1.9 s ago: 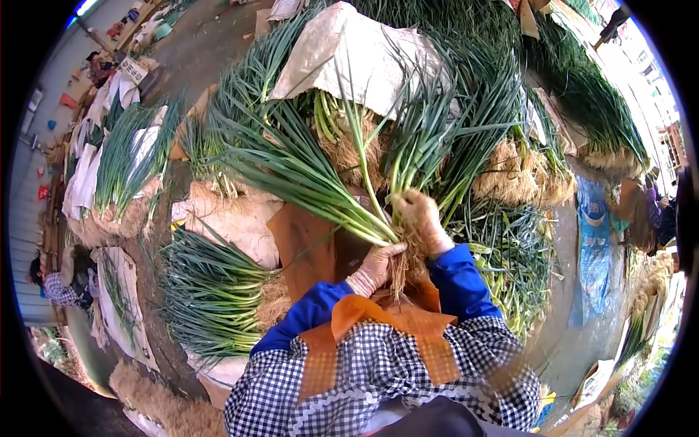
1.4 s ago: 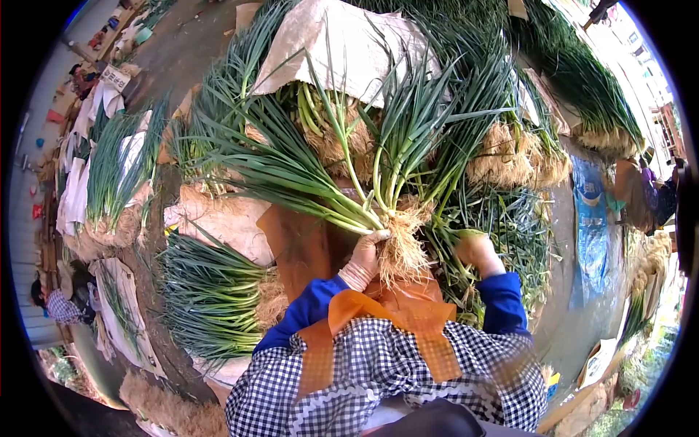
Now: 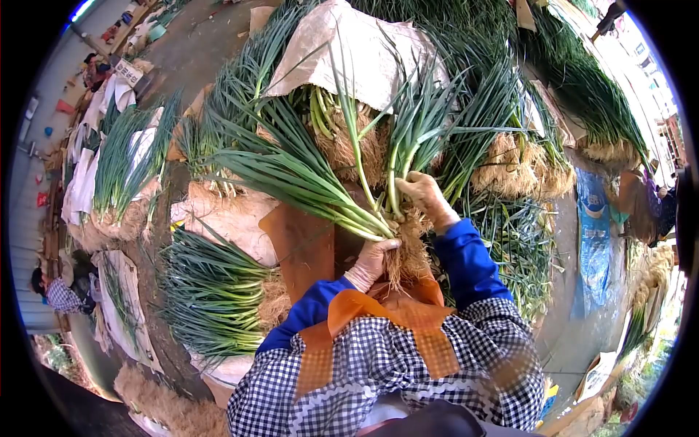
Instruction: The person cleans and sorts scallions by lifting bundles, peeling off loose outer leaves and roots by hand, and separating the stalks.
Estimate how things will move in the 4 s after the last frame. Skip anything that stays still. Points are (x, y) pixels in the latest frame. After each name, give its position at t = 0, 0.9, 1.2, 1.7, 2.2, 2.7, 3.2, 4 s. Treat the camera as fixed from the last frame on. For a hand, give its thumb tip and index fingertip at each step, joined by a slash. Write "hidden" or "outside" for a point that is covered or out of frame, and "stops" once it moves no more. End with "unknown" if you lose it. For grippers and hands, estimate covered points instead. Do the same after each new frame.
left hand: (397, 242)/(396, 225) (399, 238)/(404, 229) (397, 236)/(402, 228) (394, 234)/(391, 218) (388, 235)/(390, 218) (382, 237)/(390, 220) (381, 237)/(392, 224) (374, 238)/(391, 231)
right hand: (399, 182)/(400, 183) (386, 204)/(393, 201) (421, 229)/(423, 231) (391, 198)/(393, 183) (444, 233)/(452, 226) (395, 214)/(397, 209) (401, 206)/(392, 201) (394, 209)/(395, 192)

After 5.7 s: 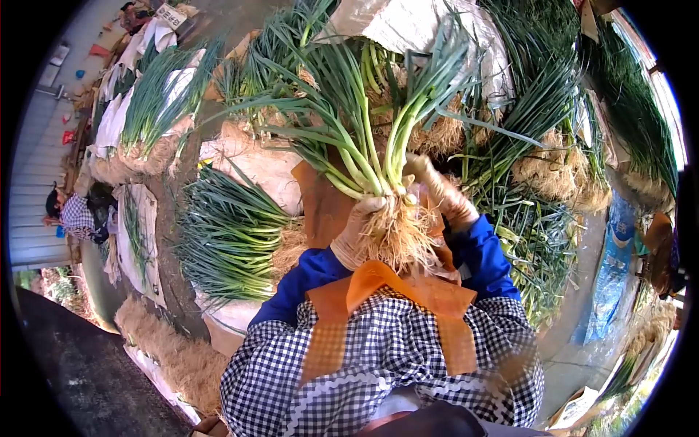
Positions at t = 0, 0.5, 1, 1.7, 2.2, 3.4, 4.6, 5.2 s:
large bunch of scallions: (374, 147) (181, 115) (62, 215) (240, 248) (232, 231) hidden hidden hidden
small bunch of scallions: hidden hidden hidden hidden (522, 126) (520, 66) (505, 110) (479, 106)
left hand: (384, 197)/(401, 174) (137, 169)/(154, 143) (56, 223)/(59, 212) (285, 247)/(290, 243) (355, 162)/(343, 138) (457, 234)/(456, 235) (478, 181)/(485, 186) (456, 155)/(462, 160)
right hand: (425, 164)/(399, 156) (438, 147)/(434, 143) (377, 139)/(375, 127) (422, 155)/(423, 140) (437, 162)/(432, 165) (540, 102)/(536, 93) (503, 126)/(492, 131) (537, 226)/(536, 238)

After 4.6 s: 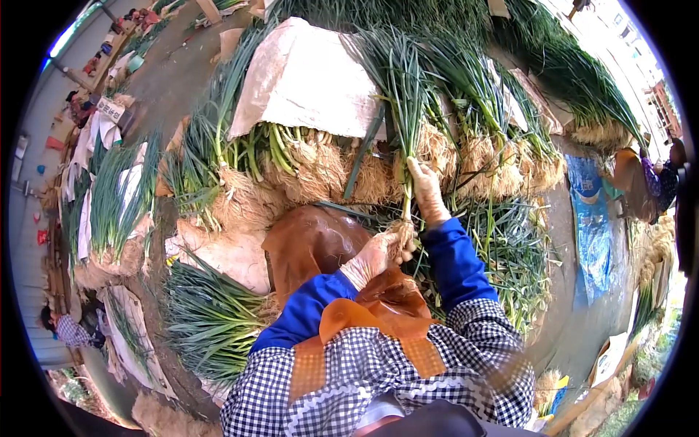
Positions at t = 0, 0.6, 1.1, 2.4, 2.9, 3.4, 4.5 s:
small bunch of scallions: (408, 147) (382, 153) (393, 162) (387, 162) (393, 171) (413, 167) (401, 174)
left hand: (400, 226)/(410, 227) (374, 208)/(382, 210) (375, 230)/(380, 225) (359, 224)/(368, 219) (381, 238)/(378, 230) (389, 235)/(385, 229) (359, 221)/(365, 216)
right hand: (413, 162)/(406, 169) (480, 239)/(484, 249) (386, 221)/(396, 228) (379, 187)/(388, 189) (373, 236)/(371, 235) (387, 221)/(397, 210) (389, 245)/(393, 245)

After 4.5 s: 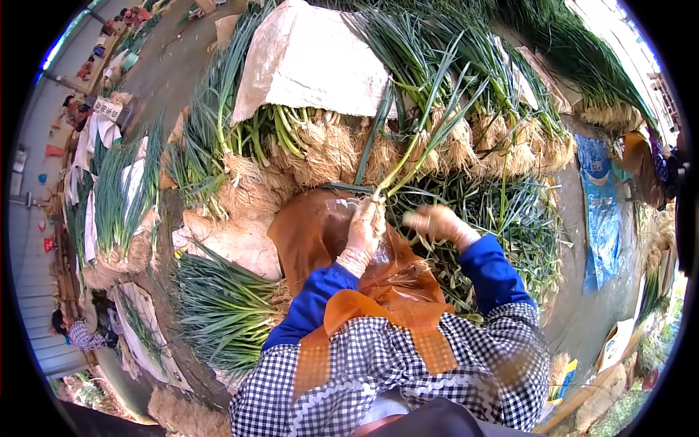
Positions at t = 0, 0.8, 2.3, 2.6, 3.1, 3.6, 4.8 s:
small bunch of scallions: (415, 153) (417, 159) (412, 172) (429, 170) (304, 128) (314, 150) (362, 175)
left hand: (372, 203)/(378, 198) (381, 213)/(387, 214) (375, 212)/(378, 199) (402, 220)/(407, 213) (352, 169)/(359, 157) (384, 191)/(396, 190) (401, 222)/(405, 220)
right hand: (405, 227)/(409, 227) (395, 207)/(399, 185) (383, 265)/(390, 265) (414, 198)/(410, 196) (438, 104)/(443, 107) (430, 155)/(437, 161) (396, 163)/(397, 175)

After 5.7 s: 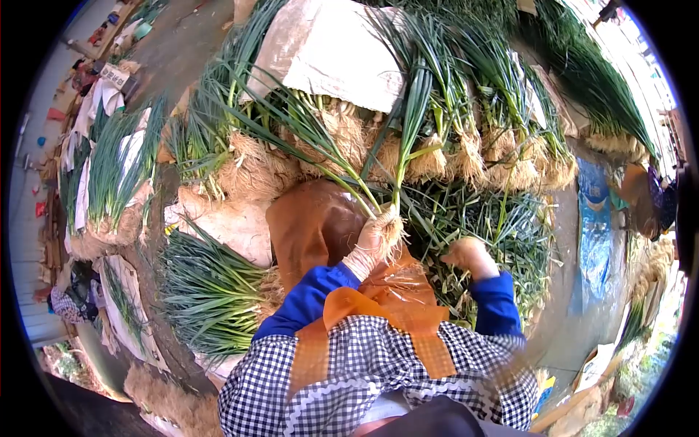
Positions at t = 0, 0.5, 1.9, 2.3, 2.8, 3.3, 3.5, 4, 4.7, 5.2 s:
left hand: (392, 210)/(396, 207) (388, 212)/(398, 212) (401, 233)/(392, 212) (384, 220)/(397, 226) (376, 210)/(390, 217) (386, 214)/(394, 212) (387, 214)/(397, 214) (378, 210)/(396, 210) (382, 211)/(396, 218) (391, 211)/(396, 212)
right hand: (432, 246)/(442, 247) (411, 171)/(406, 179) (395, 176)/(394, 182) (402, 175)/(393, 175) (447, 237)/(456, 234) (401, 229)/(411, 236) (430, 204)/(429, 205) (410, 167)/(403, 171) (421, 200)/(426, 197) (422, 252)/(421, 247)

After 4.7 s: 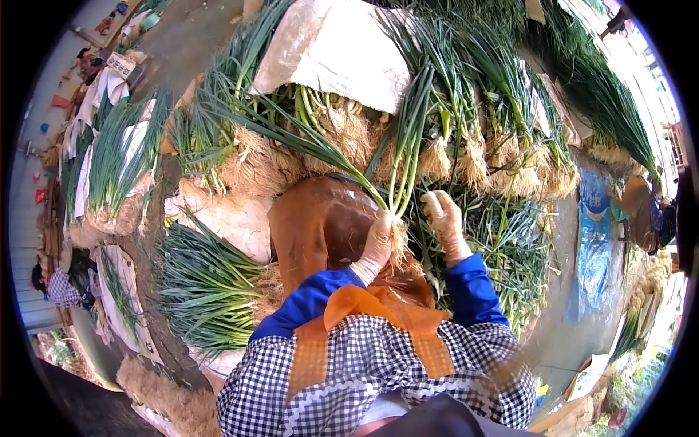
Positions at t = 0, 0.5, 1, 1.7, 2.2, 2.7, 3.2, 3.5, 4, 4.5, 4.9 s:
small bunch of scallions: (382, 169) (383, 170) (382, 171) (383, 167) (381, 165) (389, 166) (393, 172) (392, 171) (375, 151) (397, 172) (405, 178)
left hand: (384, 212)/(398, 219) (394, 212)/(399, 214) (393, 211)/(395, 212) (388, 208)/(393, 209) (384, 204)/(393, 204) (397, 210)/(400, 207) (405, 228)/(407, 218) (397, 221)/(400, 213) (396, 196)/(405, 189) (415, 230)/(418, 219) (422, 235)/(423, 221)
right hand: (424, 203)/(429, 200) (423, 254)/(422, 250) (403, 206)/(403, 203) (397, 227)/(402, 233) (395, 207)/(399, 212) (412, 198)/(407, 202) (424, 198)/(412, 208) (401, 257)/(402, 252) (441, 128)/(452, 131) (425, 216)/(437, 226) (429, 213)/(440, 218)

